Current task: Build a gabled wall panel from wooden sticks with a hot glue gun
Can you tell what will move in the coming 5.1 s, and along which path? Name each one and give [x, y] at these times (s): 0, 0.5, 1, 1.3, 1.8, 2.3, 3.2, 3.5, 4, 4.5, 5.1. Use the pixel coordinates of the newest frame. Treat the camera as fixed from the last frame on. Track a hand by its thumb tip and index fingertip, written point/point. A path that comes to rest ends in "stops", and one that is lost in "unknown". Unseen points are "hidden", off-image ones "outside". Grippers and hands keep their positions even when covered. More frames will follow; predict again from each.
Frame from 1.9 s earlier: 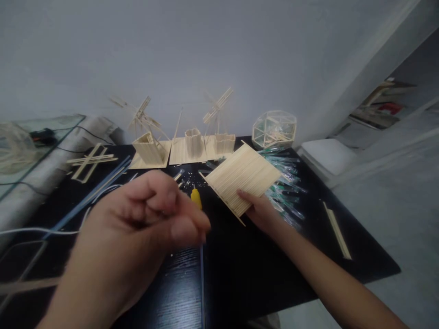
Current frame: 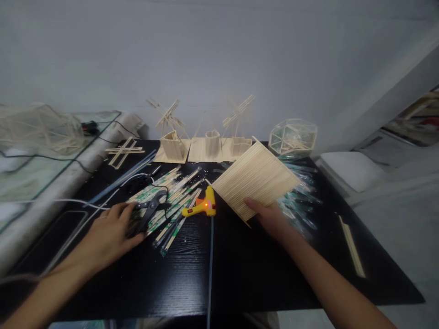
wooden stick panel: [255, 181] [264, 178] [263, 184] [270, 200] [249, 228] [266, 190] [228, 220] [219, 226] [230, 199] [230, 201] [215, 208]
black cutting pliers: [145, 214] [146, 193] [129, 208] [170, 195] [195, 196] [191, 192] [169, 183] [170, 180] [171, 180] [183, 189] [176, 185]
left hand: [141, 224]/[138, 205] [145, 202]/[139, 196] [118, 220]/[111, 219] [176, 202]/[170, 201] [198, 204]/[194, 194] [195, 202]/[192, 195] [195, 199]/[185, 195] [191, 199]/[183, 194] [178, 190]/[168, 183] [187, 195]/[179, 185] [182, 193]/[177, 194]
right hand: [245, 199]/[246, 190] [247, 200]/[248, 192] [242, 204]/[244, 197] [241, 209]/[243, 200] [240, 220]/[237, 198] [240, 206]/[239, 196] [237, 217]/[234, 209] [253, 234]/[233, 220] [249, 198]/[237, 194] [250, 200]/[237, 184] [253, 193]/[235, 186]

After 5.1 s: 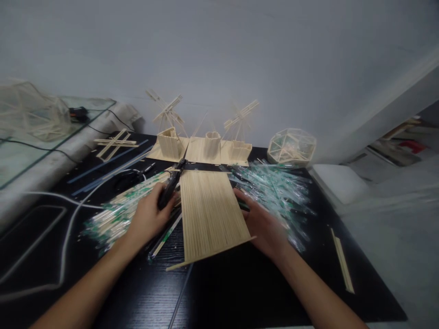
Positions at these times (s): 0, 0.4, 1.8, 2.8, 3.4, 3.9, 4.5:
wooden stick panel: [211, 214] [214, 222] [252, 186] [249, 189] [248, 188] [250, 190] [244, 188]
black cutting pliers: [171, 186] [178, 193] [184, 196] [186, 197] [186, 197] [183, 197] [182, 189]
left hand: [177, 195]/[171, 196] [186, 201]/[180, 205] [185, 206]/[183, 201] [182, 208]/[181, 208] [183, 208]/[178, 211] [184, 203]/[177, 217] [180, 195]/[174, 218]
right hand: [253, 201]/[233, 191] [236, 220]/[232, 208] [248, 204]/[248, 204] [244, 206]/[246, 211] [244, 205]/[242, 206] [246, 210]/[244, 212] [248, 203]/[245, 205]

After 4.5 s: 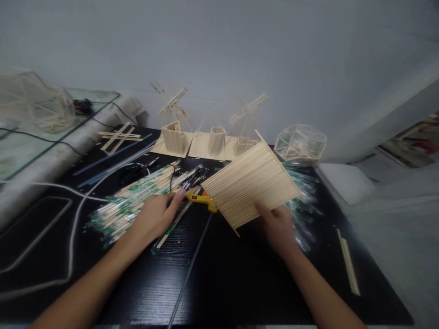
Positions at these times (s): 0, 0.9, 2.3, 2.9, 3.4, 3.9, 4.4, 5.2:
wooden stick panel: [250, 185] [227, 236] [235, 254] [235, 254] [234, 256] [238, 254] [236, 253] [235, 257]
black cutting pliers: [186, 185] [182, 188] [184, 193] [185, 193] [185, 194] [185, 198] stops
left hand: [184, 190]/[178, 212] [185, 194]/[180, 189] [183, 203]/[185, 190] [185, 202]/[185, 192] [183, 204]/[183, 191] [181, 208]/[186, 189] [182, 209]/[187, 189] [183, 212]/[187, 198]
right hand: [255, 201]/[250, 202] [244, 225]/[232, 227] [246, 233]/[235, 235] [247, 234]/[230, 232] [247, 237]/[234, 235] [249, 231]/[238, 229] [249, 233]/[234, 231] [249, 235]/[240, 238]

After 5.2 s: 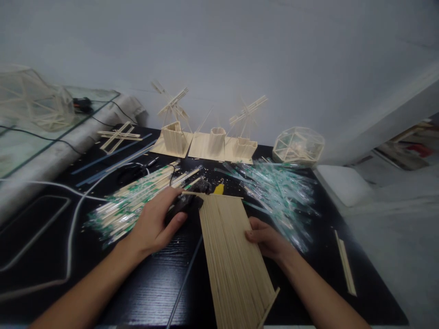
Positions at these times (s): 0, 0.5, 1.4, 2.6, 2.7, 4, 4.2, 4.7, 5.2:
wooden stick panel: [234, 257] [234, 257] [222, 253] [225, 220] [225, 219] [217, 228] [217, 231] [217, 233] [217, 236]
black cutting pliers: [185, 201] [185, 201] [182, 194] [159, 184] [159, 183] [147, 184] [146, 185] [147, 185] [156, 182]
left hand: [183, 212]/[187, 198] [182, 211]/[186, 197] [183, 201]/[175, 206] [153, 170]/[176, 193] [154, 171]/[177, 193] [142, 168]/[157, 187] [141, 168]/[154, 186] [141, 169]/[156, 184] [159, 176]/[167, 201]
right hand: [248, 235]/[240, 238] [247, 235]/[238, 239] [242, 234]/[225, 237] [242, 216]/[230, 216] [242, 214]/[229, 213] [236, 221]/[229, 226] [235, 223]/[230, 229] [235, 224]/[229, 229] [235, 225]/[227, 230]

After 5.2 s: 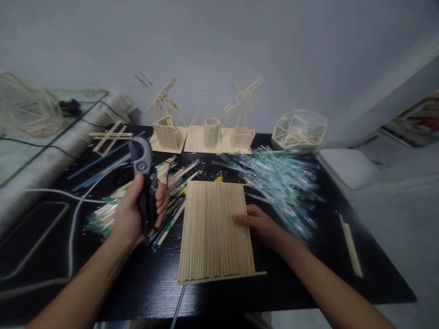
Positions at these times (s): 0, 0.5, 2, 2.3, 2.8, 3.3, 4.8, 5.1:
wooden stick panel: [216, 229] [214, 233] [248, 190] [229, 203] [221, 213] [219, 217] [237, 233] [238, 234]
black cutting pliers: [145, 180] [165, 179] [169, 178] [173, 177] [181, 182] [179, 183] [185, 188] [185, 189]
left hand: [146, 173]/[160, 199] [183, 190]/[174, 204] [175, 187]/[169, 189] [179, 188]/[169, 181] [184, 192]/[173, 192] [177, 192]/[168, 192] [187, 198]/[178, 191] [185, 198]/[176, 197]
right hand: [234, 217]/[226, 223] [232, 225]/[227, 229] [254, 201]/[250, 197] [248, 221]/[235, 200] [240, 230]/[223, 212] [227, 266]/[222, 218] [232, 205]/[223, 211] [231, 206]/[225, 212]

